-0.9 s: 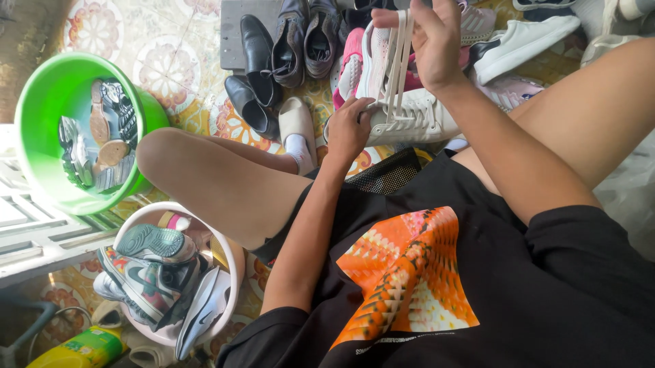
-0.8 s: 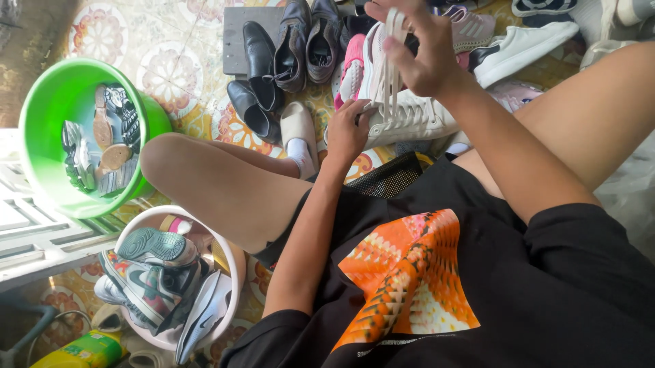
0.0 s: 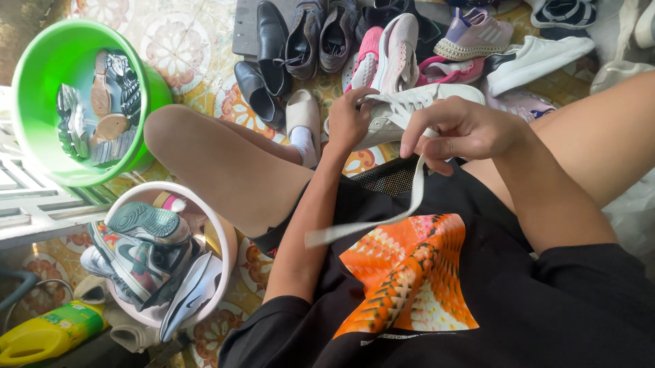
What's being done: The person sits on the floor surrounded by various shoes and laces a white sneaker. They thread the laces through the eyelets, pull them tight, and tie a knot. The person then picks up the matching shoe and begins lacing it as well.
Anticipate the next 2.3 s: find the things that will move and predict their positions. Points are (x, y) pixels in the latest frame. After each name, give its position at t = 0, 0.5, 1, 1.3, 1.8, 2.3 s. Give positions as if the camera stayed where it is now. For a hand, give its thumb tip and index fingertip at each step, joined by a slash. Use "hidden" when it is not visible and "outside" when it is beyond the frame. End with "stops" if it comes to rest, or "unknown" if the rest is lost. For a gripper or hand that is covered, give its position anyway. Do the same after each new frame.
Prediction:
white leather sneaker: (401, 114) (393, 125) (398, 121) (397, 116) (382, 71) (375, 82)
white shoelace: (418, 169) (446, 106) (409, 100) (397, 98) (375, 78) (376, 80)
left hand: (371, 104)/(380, 94) (360, 118)/(369, 107) (360, 118)/(370, 105) (358, 112)/(369, 96) (343, 104)/(351, 81) (345, 104)/(352, 84)
right hand: (429, 138)/(409, 140) (548, 40)/(536, 17) unknown

